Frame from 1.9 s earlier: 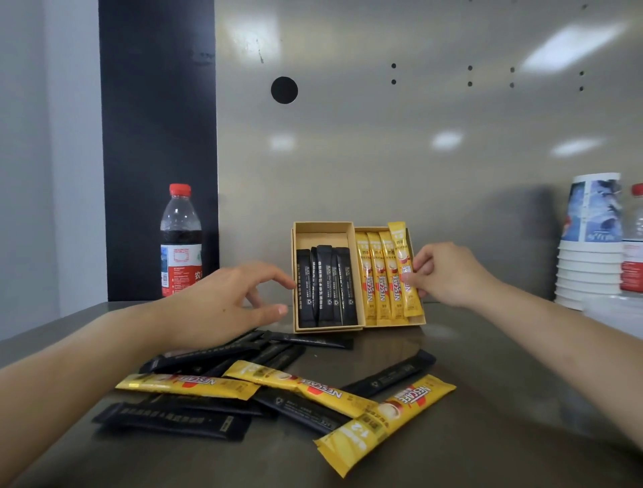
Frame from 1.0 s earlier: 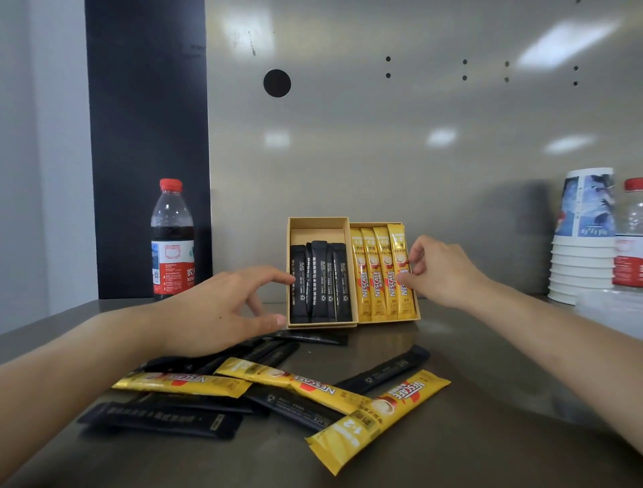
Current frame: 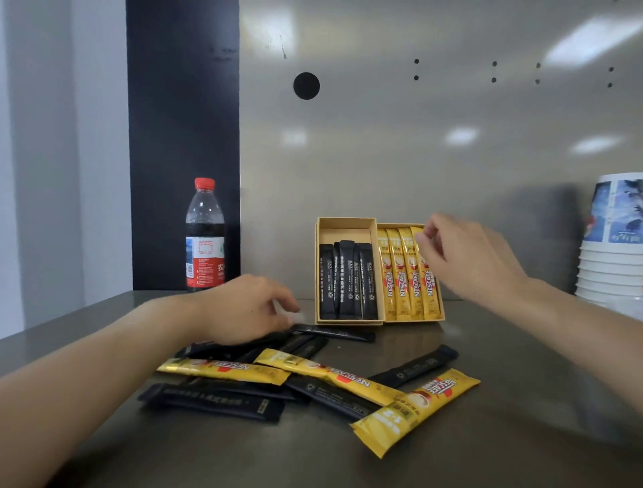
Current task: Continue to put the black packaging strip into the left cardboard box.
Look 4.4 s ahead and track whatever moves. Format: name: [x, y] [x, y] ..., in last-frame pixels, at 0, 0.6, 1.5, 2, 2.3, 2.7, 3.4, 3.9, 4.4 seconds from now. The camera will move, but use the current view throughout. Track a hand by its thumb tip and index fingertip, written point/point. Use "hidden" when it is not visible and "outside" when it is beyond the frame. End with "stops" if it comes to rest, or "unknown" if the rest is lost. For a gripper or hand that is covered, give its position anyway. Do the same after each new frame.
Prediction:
black coffee stick: [334, 333] [326, 340] [341, 304] [342, 298] [342, 291] [347, 289] [378, 279] [363, 276] [359, 280]
left hand: [297, 315]/[304, 306] [294, 317]/[299, 328] [314, 297]/[320, 299] [314, 285]/[317, 299] [323, 296]/[320, 303] [339, 301]/[333, 309] [313, 297]/[317, 281] [333, 321]/[327, 252] [335, 320]/[333, 246]
right hand: [417, 232]/[427, 239] [360, 298]/[362, 313] [357, 303]/[347, 300] [361, 302]/[350, 293] [357, 291]/[350, 286] [365, 279]/[366, 263] [385, 262]/[392, 240] [360, 256]/[363, 233] [354, 284]/[358, 253]

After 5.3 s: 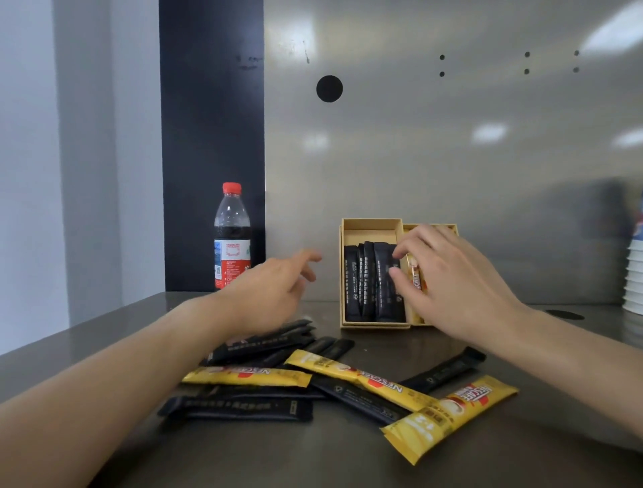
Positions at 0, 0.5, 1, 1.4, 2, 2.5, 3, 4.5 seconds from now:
black coffee stick: hidden hidden hidden [279, 316] [281, 322] [331, 288] [356, 280] [362, 267]
black coffee stick: hidden hidden hidden hidden hidden [311, 272] [270, 302] hidden
left hand: [304, 281]/[324, 251] [291, 309]/[293, 305] [303, 330]/[303, 314] [304, 331]/[303, 333] [315, 325]/[304, 340] [336, 266]/[333, 282] [311, 258]/[320, 269] [355, 278]/[350, 298]
right hand: [391, 267]/[394, 257] [358, 302]/[372, 306] [344, 307]/[350, 325] [351, 316]/[363, 334] [350, 316]/[360, 333] [365, 273]/[360, 285] [397, 255]/[388, 261] [390, 245]/[389, 250]

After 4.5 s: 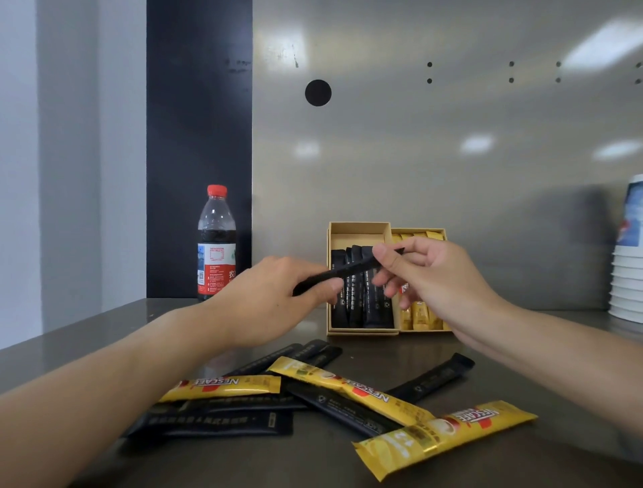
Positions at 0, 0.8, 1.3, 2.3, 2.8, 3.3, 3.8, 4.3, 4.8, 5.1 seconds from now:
black coffee stick: [348, 270] [360, 255] [362, 271] [349, 285] hidden hidden hidden hidden hidden hidden
black coffee stick: hidden hidden hidden hidden [299, 292] [313, 291] [329, 284] [386, 273] [385, 284] [385, 284]
black coffee stick: hidden hidden hidden hidden [284, 287] [291, 288] [282, 310] hidden hidden hidden
left hand: [340, 281]/[335, 303] [323, 256]/[336, 279] [328, 298]/[318, 303] [318, 275]/[318, 293] [295, 221]/[318, 240] [308, 220]/[323, 236] [322, 242]/[324, 258] [337, 299]/[326, 277] [341, 313]/[332, 283] [340, 313]/[332, 283]
right hand: [376, 247]/[376, 253] [384, 249]/[380, 249] [370, 253]/[374, 232] [358, 236]/[352, 230] [338, 292]/[338, 302] [320, 314]/[318, 314] [329, 301]/[331, 305] [386, 277]/[389, 263] [384, 284]/[387, 270] [383, 284]/[387, 269]

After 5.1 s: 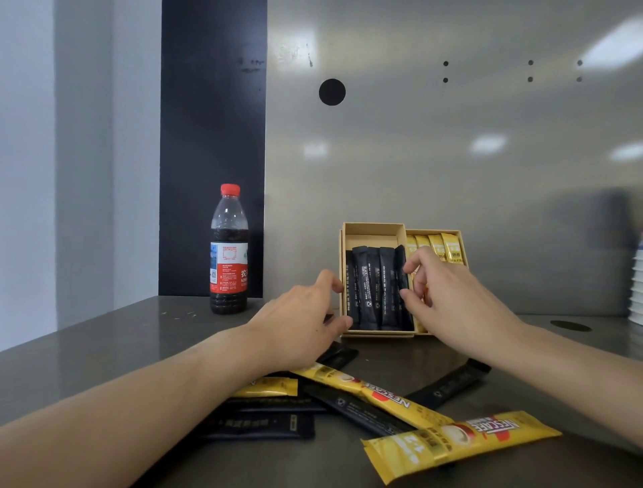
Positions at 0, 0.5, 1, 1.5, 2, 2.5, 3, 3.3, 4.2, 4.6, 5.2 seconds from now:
black coffee stick: hidden hidden [319, 296] [348, 298] [370, 304] [356, 292] [393, 279] [375, 282] [367, 287] [371, 281] [371, 281]
left hand: [355, 315]/[347, 284] [327, 267]/[337, 276] [308, 256]/[342, 249] [323, 231]/[355, 238] [345, 231]/[369, 265] [333, 249]/[334, 267] [345, 290]/[335, 272] [356, 307]/[339, 272] [360, 320]/[342, 278] [355, 309]/[339, 281] [322, 329]/[311, 330]
right hand: [399, 286]/[403, 271] [410, 259]/[415, 257] [313, 332]/[318, 337] [307, 347]/[326, 332] [315, 347]/[333, 356] [335, 321]/[336, 335] [375, 293]/[387, 284] [365, 293]/[374, 281] [356, 307]/[348, 273] [366, 290]/[355, 273] [363, 310]/[372, 327]

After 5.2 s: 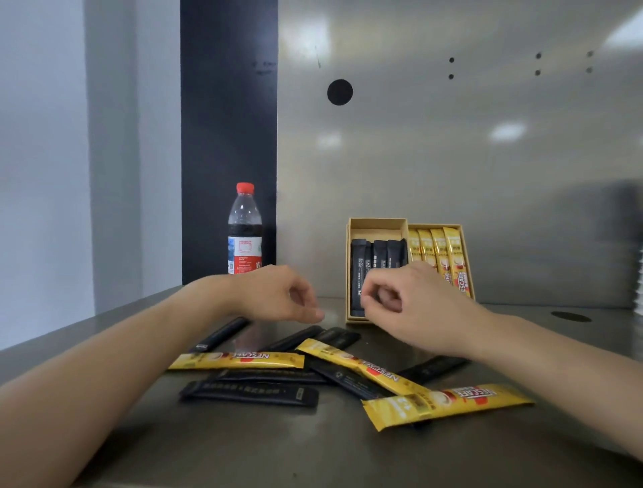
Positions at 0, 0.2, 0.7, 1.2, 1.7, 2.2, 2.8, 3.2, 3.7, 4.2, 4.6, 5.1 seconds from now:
black coffee stick: [289, 342] [284, 344] [303, 289] [340, 275] [347, 281] [342, 285] [381, 262] [371, 278] [376, 278] [380, 267] stops
black coffee stick: [221, 335] [221, 335] [221, 335] [221, 335] [221, 335] [221, 335] [221, 335] [221, 335] [221, 335] [221, 335] [220, 336] [313, 286]
left hand: [326, 314]/[317, 316] [317, 329]/[312, 327] [317, 251]/[313, 268] [327, 240]/[332, 252] [324, 245]/[338, 241] [323, 244]/[336, 242] [328, 280]/[339, 279] [347, 293]/[348, 277] [348, 295]/[351, 274] [286, 270]/[286, 273] [250, 326]/[230, 328] [318, 258]/[325, 243]
right hand: [362, 298]/[369, 313] [357, 304]/[360, 318] [360, 298]/[356, 308] [357, 281]/[354, 303] [358, 293]/[347, 294] [354, 297]/[345, 301] [385, 272]/[392, 273] [371, 285]/[382, 278] [372, 285]/[379, 279] [382, 277]/[379, 283] [362, 303]/[358, 307] [357, 302]/[355, 306]

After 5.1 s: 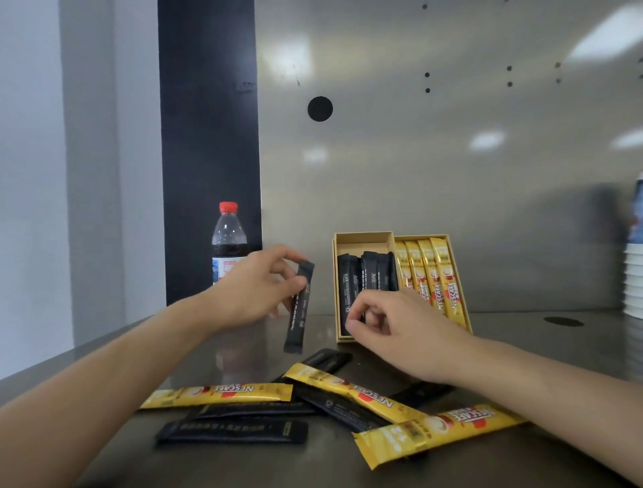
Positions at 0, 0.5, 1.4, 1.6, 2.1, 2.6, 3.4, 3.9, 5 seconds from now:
black coffee stick: [299, 307] [331, 300] [382, 275] [387, 281] [390, 293] [385, 292] [384, 284] [384, 284] hidden
black coffee stick: [314, 360] [314, 360] [314, 360] [314, 360] [314, 360] [314, 360] [306, 360] [301, 361] [317, 294]
black coffee stick: [335, 362] [335, 362] [335, 362] [335, 362] [335, 362] [335, 362] [332, 358] [330, 356] [352, 285]
left hand: [304, 277]/[310, 260] [324, 274]/[321, 253] [330, 297]/[334, 289] [344, 309]/[348, 282] [345, 324]/[352, 281] [343, 326]/[352, 281] [350, 363]/[331, 346] [337, 361]/[340, 355] [346, 301]/[335, 313]
right hand: [346, 321]/[344, 325] [341, 315]/[339, 321] [381, 279]/[384, 290] [387, 283]/[393, 297] [384, 294]/[392, 294] [382, 291]/[390, 292] [338, 341]/[360, 347] [343, 347]/[358, 350] [375, 261]/[369, 276]

